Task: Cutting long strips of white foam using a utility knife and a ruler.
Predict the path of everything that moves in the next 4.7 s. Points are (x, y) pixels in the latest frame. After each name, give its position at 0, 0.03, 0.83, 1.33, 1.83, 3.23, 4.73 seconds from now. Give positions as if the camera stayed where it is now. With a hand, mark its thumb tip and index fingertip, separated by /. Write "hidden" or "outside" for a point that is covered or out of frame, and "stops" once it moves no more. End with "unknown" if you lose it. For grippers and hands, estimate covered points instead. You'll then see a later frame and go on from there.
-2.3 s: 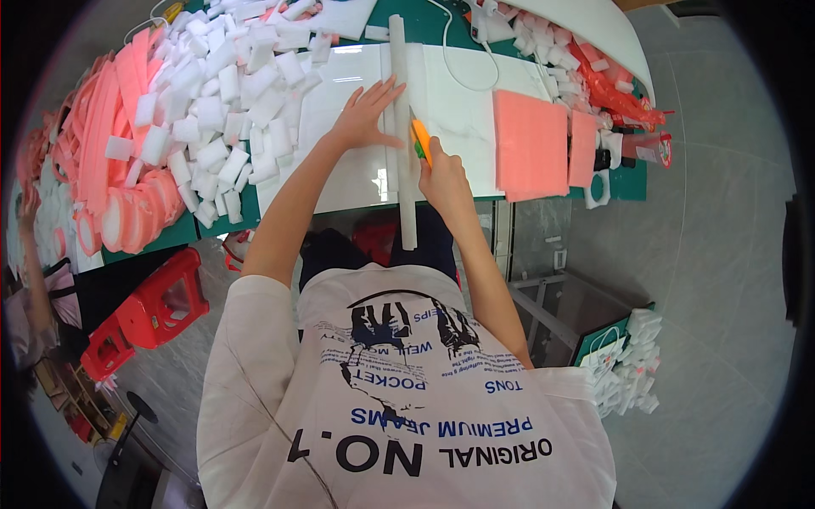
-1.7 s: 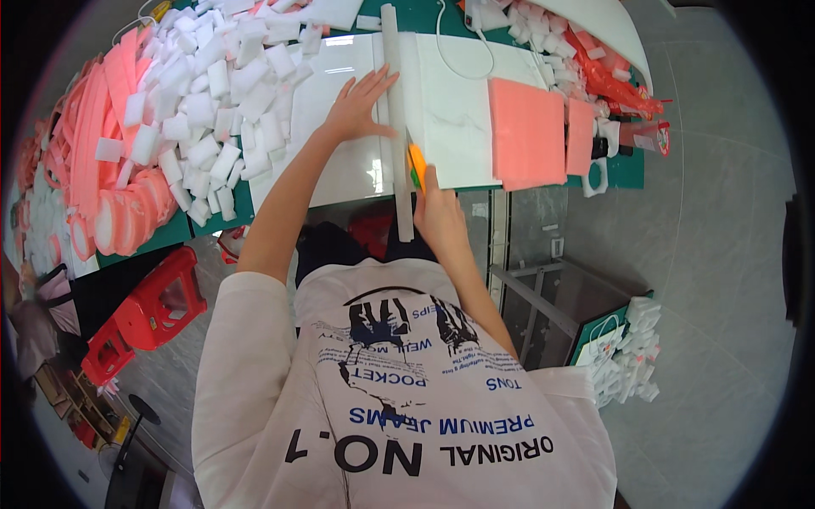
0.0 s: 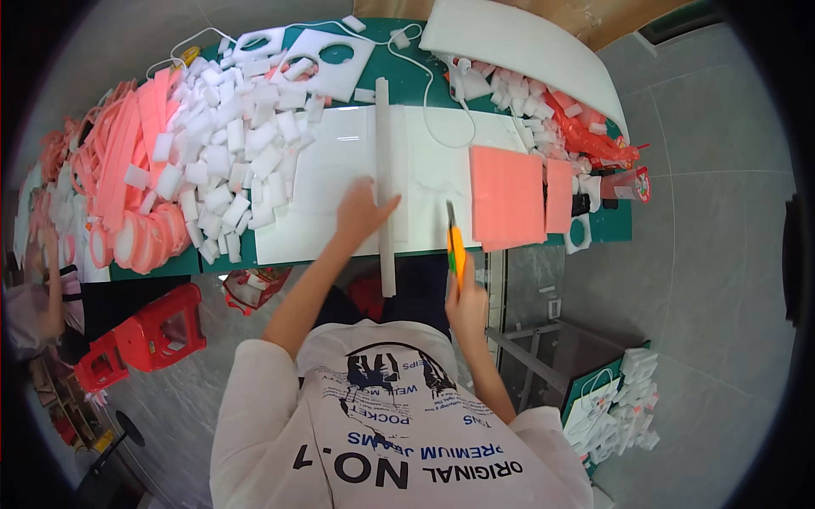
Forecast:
orange utility knife: (456, 246) (459, 238) (446, 184) stops
long metal ruler: (385, 186) (385, 186) (361, 178) (339, 182) (326, 219) stops
long white foam strip: (396, 176) (396, 176) (380, 173) (388, 152) (341, 80) (270, 117) (335, 127)
left hand: (390, 204)/(370, 177) (394, 208)/(371, 189) (354, 197)/(348, 191) (338, 199)/(332, 196) (343, 161)/(338, 146) (287, 203)/(299, 193) (349, 258)/(351, 232)
right hand: (447, 279)/(461, 254) (456, 267)/(472, 242) (387, 205)/(407, 190) (397, 196)/(399, 189) (355, 128)/(357, 123) (302, 195)/(291, 197) (357, 236)/(331, 218)

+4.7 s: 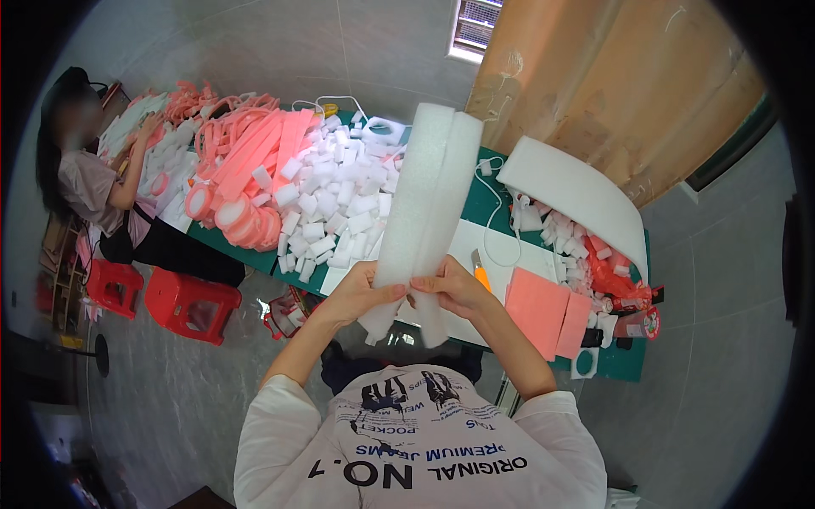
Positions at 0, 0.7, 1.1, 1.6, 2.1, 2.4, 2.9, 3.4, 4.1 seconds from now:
long white foam strip: (423, 216) (430, 237) (422, 244) (412, 258) (394, 266) (385, 268) (380, 272) (312, 262) (421, 286)
left hand: (404, 289)/(410, 279) (412, 304)/(416, 278) (403, 303)/(409, 277) (403, 326)/(409, 316) (399, 321)/(404, 293) (391, 329)/(400, 305) (393, 293)/(400, 267) (348, 263)/(346, 245) (433, 268)/(434, 266)
right hand: (414, 278)/(402, 266) (417, 292)/(405, 271) (411, 292)/(399, 280) (431, 333)/(401, 323) (403, 300)/(391, 290) (407, 310)/(386, 296) (400, 257)/(391, 251) (432, 285)/(428, 287) (447, 243)/(437, 251)

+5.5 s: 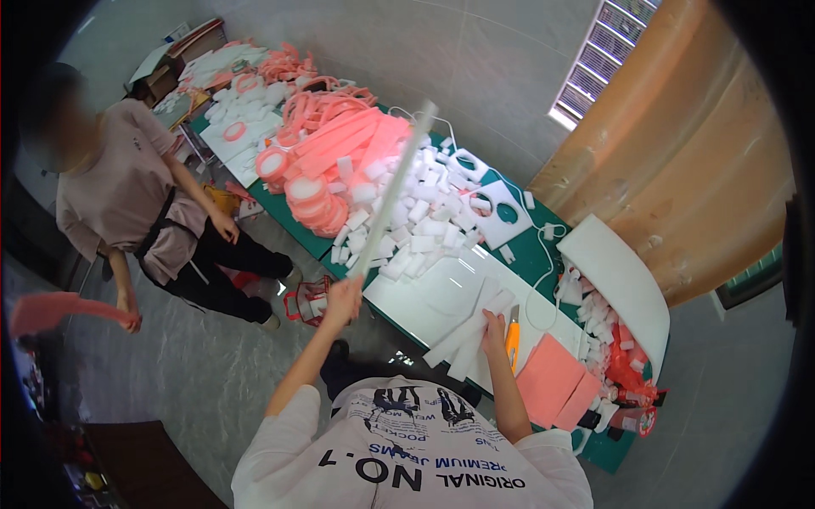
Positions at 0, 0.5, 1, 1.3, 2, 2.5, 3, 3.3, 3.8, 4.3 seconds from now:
orange utility knife: (512, 338) (512, 338) (509, 351) (507, 347) (491, 353) (453, 330) (514, 343) (485, 338) (517, 276) (516, 259)
long metal ruler: (390, 200) (251, 190) (229, 228) (232, 239) (247, 240) hidden hidden hidden hidden hidden
long white foam strip: (463, 331) (463, 331) (463, 331) (463, 331) (463, 331) (489, 284) (435, 299) (430, 292) (431, 294) (428, 301)
narrow white foam strip: (480, 335) (477, 303) (477, 303) (477, 303) (477, 303) (487, 287) (534, 310) stops
left hand: (360, 277)/(357, 296) (271, 242)/(285, 257) (250, 265)/(264, 275) (254, 271)/(265, 280) (264, 266)/(277, 274) (438, 318)/(441, 299) (384, 314)/(392, 291) (440, 320)/(448, 293) stops
right hand: (484, 310)/(489, 307) (497, 299)/(500, 298) (510, 313)/(532, 300) (503, 339)/(519, 333) (480, 347)/(485, 344) (439, 331)/(449, 320) (504, 338)/(515, 331) (476, 346)/(488, 334) (510, 285)/(518, 277) (507, 272)/(516, 262)

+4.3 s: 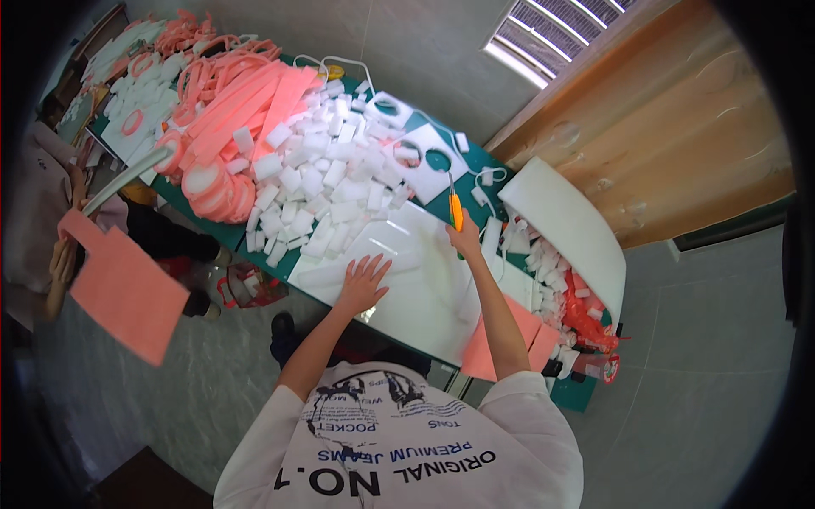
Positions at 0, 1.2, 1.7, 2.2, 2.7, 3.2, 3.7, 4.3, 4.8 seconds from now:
orange utility knife: (456, 213) (481, 152) (477, 119) (390, 188) (405, 287) (404, 288) (402, 288) (404, 286) (405, 282)
small white foam block: (462, 143) (462, 143) (467, 120) (444, 185) (414, 270) (414, 268) (414, 268) hidden hidden
left hand: (386, 289)/(389, 262) (383, 287)/(384, 263) (383, 288)/(386, 263) (385, 288)/(388, 266) (377, 278)/(383, 262) stops
right hand: (446, 225)/(456, 214) (473, 168)/(482, 162) (465, 126)/(474, 124) (376, 199)/(386, 196) (402, 301)/(414, 292) stops

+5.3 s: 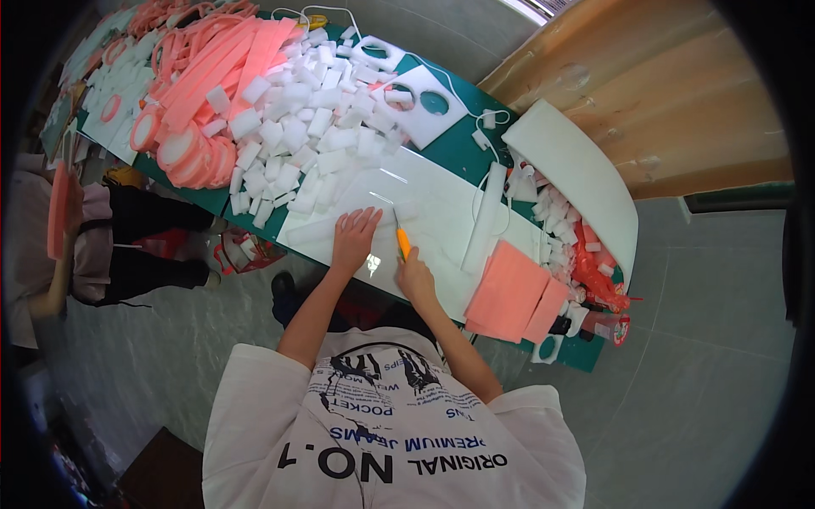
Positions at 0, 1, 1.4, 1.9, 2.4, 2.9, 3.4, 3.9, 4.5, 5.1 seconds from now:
orange utility knife: (402, 241) (403, 241) (409, 241) (382, 238) (379, 241) (383, 248) (384, 254) (385, 255) (384, 251) (404, 225)
long white foam strip: (353, 225) (348, 225) (345, 225) (341, 229) (339, 229) (339, 230) (339, 233) (338, 231) stops
small white foam block: hidden hidden (413, 219) (430, 194) stops
small white foam block: hidden hidden hidden hidden hidden hidden hidden hidden (383, 215) (408, 206)
left hand: (368, 231)/(377, 211) (366, 228)/(377, 210) (367, 227)/(377, 208) (359, 230)/(357, 214) (359, 232)/(357, 216) (359, 232)/(358, 217) (358, 234)/(358, 219) (360, 233)/(358, 217) (357, 232)/(354, 214) (363, 232)/(357, 210)
right hand: (397, 258)/(410, 253) (398, 261)/(414, 256) (402, 259)/(418, 252) (379, 255)/(393, 251) (375, 259)/(388, 254) (379, 267)/(392, 258) (378, 268)/(391, 258) (382, 272)/(395, 265) (381, 271)/(395, 260) (397, 244)/(414, 241)

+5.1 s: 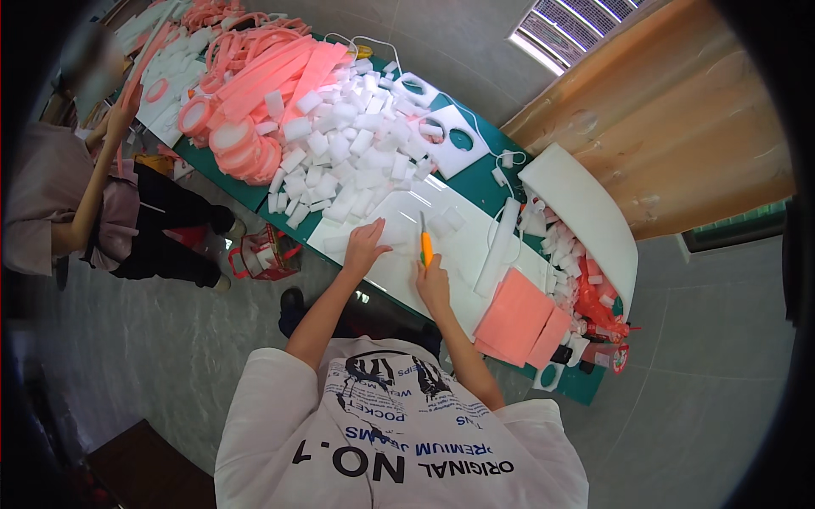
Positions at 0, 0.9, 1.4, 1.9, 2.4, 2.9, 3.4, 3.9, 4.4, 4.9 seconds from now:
orange utility knife: (427, 246) (393, 264) (391, 264) (387, 259) (388, 256) (391, 262) (390, 259) (418, 263) (404, 262) (395, 265)
small white foam block: hidden hidden hidden hidden hidden hidden (394, 234) (425, 235) (448, 232) (448, 232)
left hand: (388, 248)/(386, 226) (377, 252)/(374, 234) (377, 251)/(374, 234) (373, 249)/(373, 233) (373, 248)/(372, 233) (373, 250)/(372, 234) (372, 247)/(369, 231) (373, 250)/(369, 232) (362, 258)/(358, 239) (373, 256)/(372, 238)
right hand: (419, 262)/(434, 261) (386, 279)/(399, 279) (385, 280)/(398, 279) (381, 276)/(394, 273) (383, 274)/(396, 267) (389, 281)/(400, 275) (386, 278)/(398, 273) (410, 281)/(424, 277) (400, 280)/(414, 277) (390, 283)/(403, 279)

